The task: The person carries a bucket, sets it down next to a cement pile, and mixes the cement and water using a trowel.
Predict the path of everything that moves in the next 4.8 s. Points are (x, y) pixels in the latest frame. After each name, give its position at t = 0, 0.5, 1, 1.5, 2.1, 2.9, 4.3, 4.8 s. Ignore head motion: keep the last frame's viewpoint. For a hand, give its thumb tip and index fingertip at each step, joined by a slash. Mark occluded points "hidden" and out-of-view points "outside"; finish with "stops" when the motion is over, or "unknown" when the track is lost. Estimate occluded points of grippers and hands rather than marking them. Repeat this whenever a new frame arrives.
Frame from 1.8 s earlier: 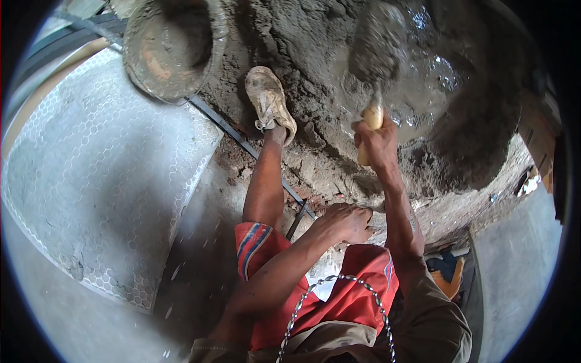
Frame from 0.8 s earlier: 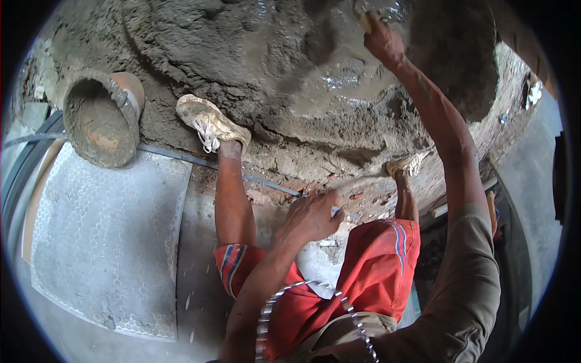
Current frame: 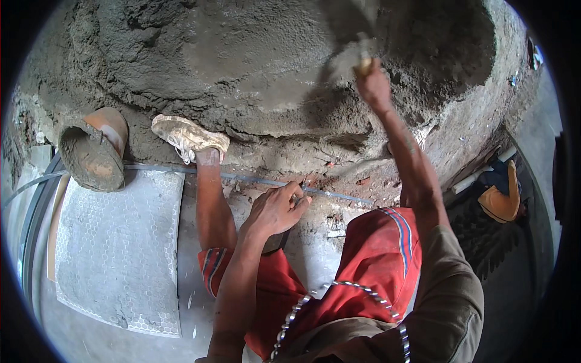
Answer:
wooden-handled trowel: (364, 45) (299, 55) (212, 65) (93, 157) (399, 41) (269, 69) (351, 25) (242, 46)
left hand: (306, 201)/(295, 197) (311, 202)/(300, 196) (318, 218)/(314, 202) (298, 210)/(298, 199) (310, 216)/(304, 202) (320, 220)/(315, 209) (313, 216)/(305, 205) (317, 216)/(312, 206)
right hand: (351, 67)/(364, 62) (302, 81)/(305, 70) (231, 119)/(235, 88) (128, 160)/(117, 148) (378, 70)/(385, 67) (268, 109)/(274, 97) (340, 54)/(348, 48) (248, 96)/(258, 80)

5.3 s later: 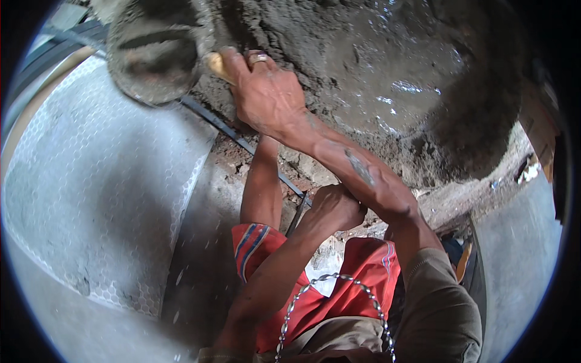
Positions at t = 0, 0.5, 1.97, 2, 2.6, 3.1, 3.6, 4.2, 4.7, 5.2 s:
wooden-handled trowel: (193, 38) (333, 73) (393, 101) (389, 97) (258, 36) (394, 69) (404, 79) (349, 39) (235, 30) (422, 109)
left hand: (366, 210)/(363, 203) (360, 217)/(351, 206) (352, 216)/(343, 206) (353, 216)/(344, 206) (360, 219)/(354, 212) (362, 219)/(353, 208) (359, 220)/(349, 211) (367, 220)/(358, 212) (362, 218)/(352, 212) (355, 224)/(346, 214)
right hand: (245, 82)/(244, 49) (323, 96)/(326, 99) (380, 115)/(384, 113) (377, 113)/(381, 111) (262, 88)/(276, 61) (378, 81)/(379, 81) (399, 87)/(393, 91) (345, 68)/(342, 73) (257, 79)/(267, 51) (410, 117)/(408, 121)

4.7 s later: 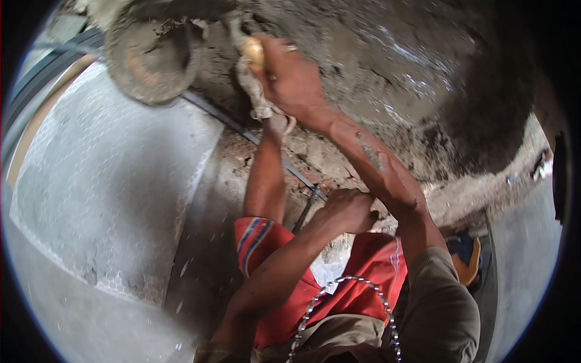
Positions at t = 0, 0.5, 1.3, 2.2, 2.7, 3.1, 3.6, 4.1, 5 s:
wooden-handled trowel: (231, 22) (441, 98) (335, 51) (446, 111) (383, 83) (359, 63) (183, 37) (454, 85) (348, 40)
left hand: (373, 213)/(364, 206) (366, 218)/(358, 208) (375, 223)/(368, 217) (371, 224)/(364, 215) (370, 219)/(360, 210) (373, 221)/(365, 214) (372, 224)/(366, 218) stops
right hand: (259, 68)/(267, 40) (429, 107)/(427, 111) (326, 85)/(326, 84) (436, 117)/(434, 122) (373, 93)/(370, 99) (355, 87)/(350, 92) (229, 72)/(225, 46) (442, 93)/(441, 96) (342, 80)/(348, 74)

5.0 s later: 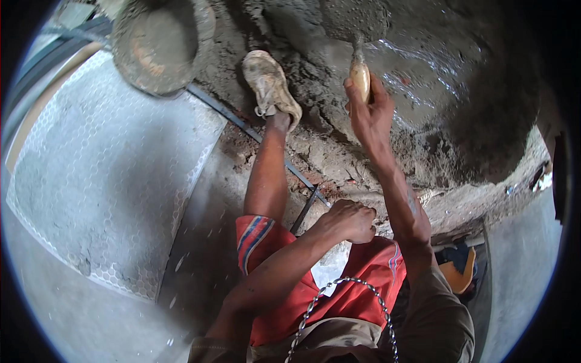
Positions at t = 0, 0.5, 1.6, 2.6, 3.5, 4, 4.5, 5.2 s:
wooden-handled trowel: (358, 42) (233, 31) (362, 69) (383, 39) (476, 116) (367, 79) (369, 70) (200, 31)
right hand: (351, 81)/(357, 76) (266, 82)/(268, 50) (361, 93)/(355, 92) (373, 68)/(383, 61) (459, 121)/(470, 125) (358, 107)/(368, 97) (358, 99)/(365, 90) (248, 83)/(237, 47)

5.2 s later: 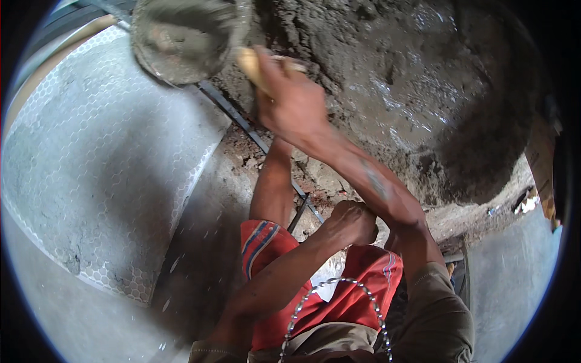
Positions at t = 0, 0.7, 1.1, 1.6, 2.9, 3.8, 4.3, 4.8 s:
wooden-handled trowel: (227, 27) (429, 68) (369, 110) (437, 138) (297, 53) (396, 138) (365, 101) (370, 68)
left hand: (370, 230)/(362, 222) (368, 233)/(362, 222) (364, 232)/(356, 220) (359, 228)/(350, 217) (358, 234)/(350, 227) (368, 236)/(360, 225) (367, 229)/(360, 218) (367, 231)/(361, 224)
right hand: (265, 89)/(261, 52) (422, 93)/(435, 84) (365, 139)/(379, 123) (415, 148)/(424, 147) (301, 111)/(315, 73) (387, 152)/(389, 153) (357, 116)/(354, 123) (360, 109)/(363, 105)

